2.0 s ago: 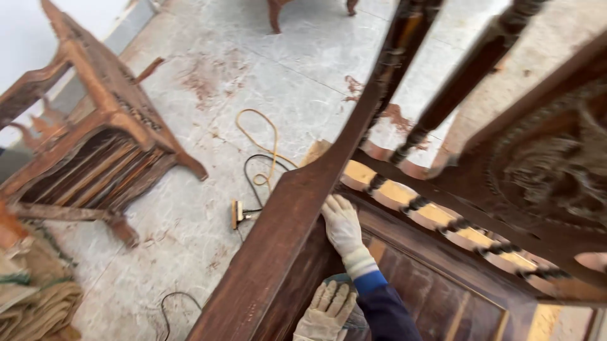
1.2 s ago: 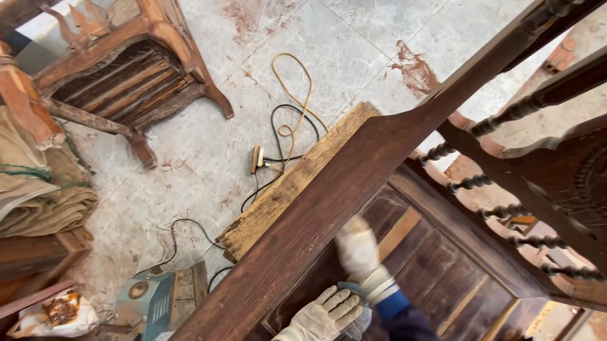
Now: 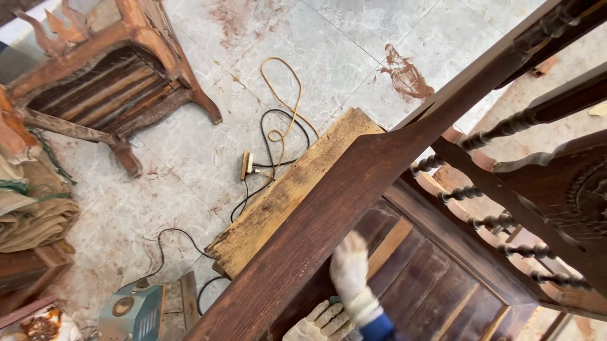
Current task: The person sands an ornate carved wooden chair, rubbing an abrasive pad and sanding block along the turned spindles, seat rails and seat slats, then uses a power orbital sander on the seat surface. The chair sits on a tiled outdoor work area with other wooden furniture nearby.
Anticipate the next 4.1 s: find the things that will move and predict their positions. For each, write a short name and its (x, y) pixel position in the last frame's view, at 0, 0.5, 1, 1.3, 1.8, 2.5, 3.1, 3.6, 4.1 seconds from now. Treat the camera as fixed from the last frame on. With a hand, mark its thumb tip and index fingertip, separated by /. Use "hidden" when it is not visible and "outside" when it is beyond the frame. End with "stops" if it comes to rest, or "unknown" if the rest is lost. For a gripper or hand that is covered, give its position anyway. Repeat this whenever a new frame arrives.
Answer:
folded sanding pad with gray cloth: (341, 309) (341, 310) (340, 308) (338, 309) (337, 312) (328, 313) stops
small piece of sandpaper: hidden hidden (420, 218) (377, 187) (507, 284) (506, 290) hidden hidden (524, 319)
left hand: (340, 333)/(351, 316) (340, 328)/(347, 318) (335, 321)/(344, 316) (337, 320)/(344, 314) (333, 329)/(341, 316) (328, 329)/(336, 318) (326, 329)/(333, 321) (325, 330)/(332, 321) (330, 330)/(338, 320)
right hand: (347, 236)/(342, 222) (346, 231)/(341, 216) (427, 225)/(426, 210) (393, 199)/(387, 183) (497, 282)/(498, 274) (508, 296)/(505, 294) (445, 249)/(446, 243) (477, 273)/(472, 272) (513, 325)/(517, 328)

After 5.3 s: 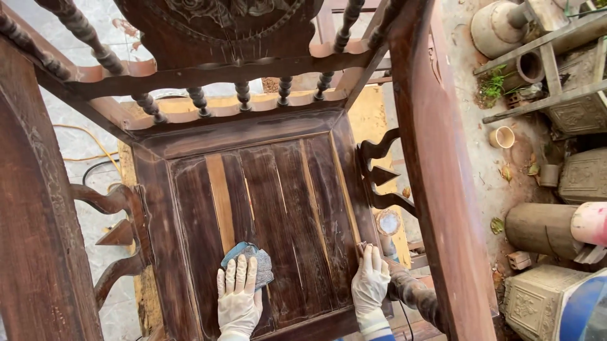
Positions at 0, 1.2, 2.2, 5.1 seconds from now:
power sander with round disc: (389, 237) (389, 237) (389, 237) outside
folded sanding pad with gray cloth: (249, 264) (254, 268) (256, 262) outside
small piece of sandpaper: (364, 247) (334, 189) (343, 234) hidden
left hand: (259, 288)/(253, 256) (265, 292)/(258, 263) (265, 284)/(259, 250) outside
right hand: (365, 254)/(372, 240) (337, 203)/(340, 187) (348, 244)/(350, 225) outside

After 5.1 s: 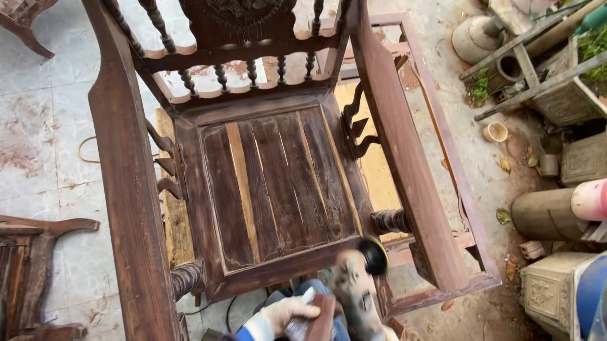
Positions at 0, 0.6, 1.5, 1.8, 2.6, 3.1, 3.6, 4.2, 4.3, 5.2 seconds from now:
power sander with round disc: (357, 287) (350, 242) (338, 204) (330, 208) (344, 207) (351, 208) (345, 205) (344, 192) (344, 189) (338, 155)
folded sanding pad with gray cloth: (313, 317) (350, 287) (343, 244) (339, 245) (352, 239) (358, 239) (354, 234) (351, 220) (351, 216) (340, 188)
left hand: (315, 313)/(327, 310) (348, 275)/(356, 255) (343, 232)/(349, 225) (339, 234)/(344, 227) (351, 231)/(353, 227) (357, 230)/(359, 227) (352, 225)/(355, 223) (349, 211)/(353, 211) (350, 207)/(353, 208) (338, 179)/(340, 177)
right hand: outside/(320, 324) (357, 302)/(364, 244) (338, 250)/(351, 204) (346, 243)/(347, 233) (345, 263)/(345, 251) (342, 276)/(358, 249) (337, 280)/(352, 251) (345, 250)/(346, 239) (346, 247)/(348, 237) (328, 219)/(344, 199)

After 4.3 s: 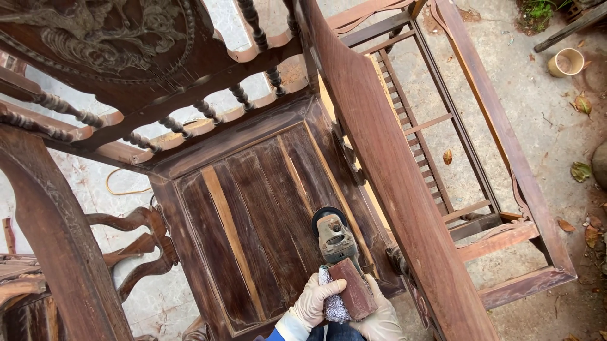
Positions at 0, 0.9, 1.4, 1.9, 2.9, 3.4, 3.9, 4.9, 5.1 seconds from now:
power sander with round disc: (338, 244) (322, 207) (309, 182) (298, 156) (307, 187) (331, 239) (347, 282) (360, 294) (368, 293)
folded sanding pad with gray cloth: (347, 291) (330, 247) (316, 221) (303, 190) (311, 222) (333, 270) (353, 316) outside outside
left hand: (343, 280)/(351, 274) (325, 238)/(330, 228) (310, 210)/(318, 200) (296, 180)/(302, 172) (305, 211)/(310, 202) (327, 262)/(328, 247) (347, 309)/(350, 293) (375, 338)/(377, 321) (378, 338)/(380, 323)
right hand: (359, 294)/(362, 273) (327, 277)/(349, 235) (310, 244)/(323, 213) (296, 215)/(310, 186) (311, 253)/(326, 219) (337, 311)/(351, 271) outside/(368, 315) outside/(380, 329) outside/(392, 318)

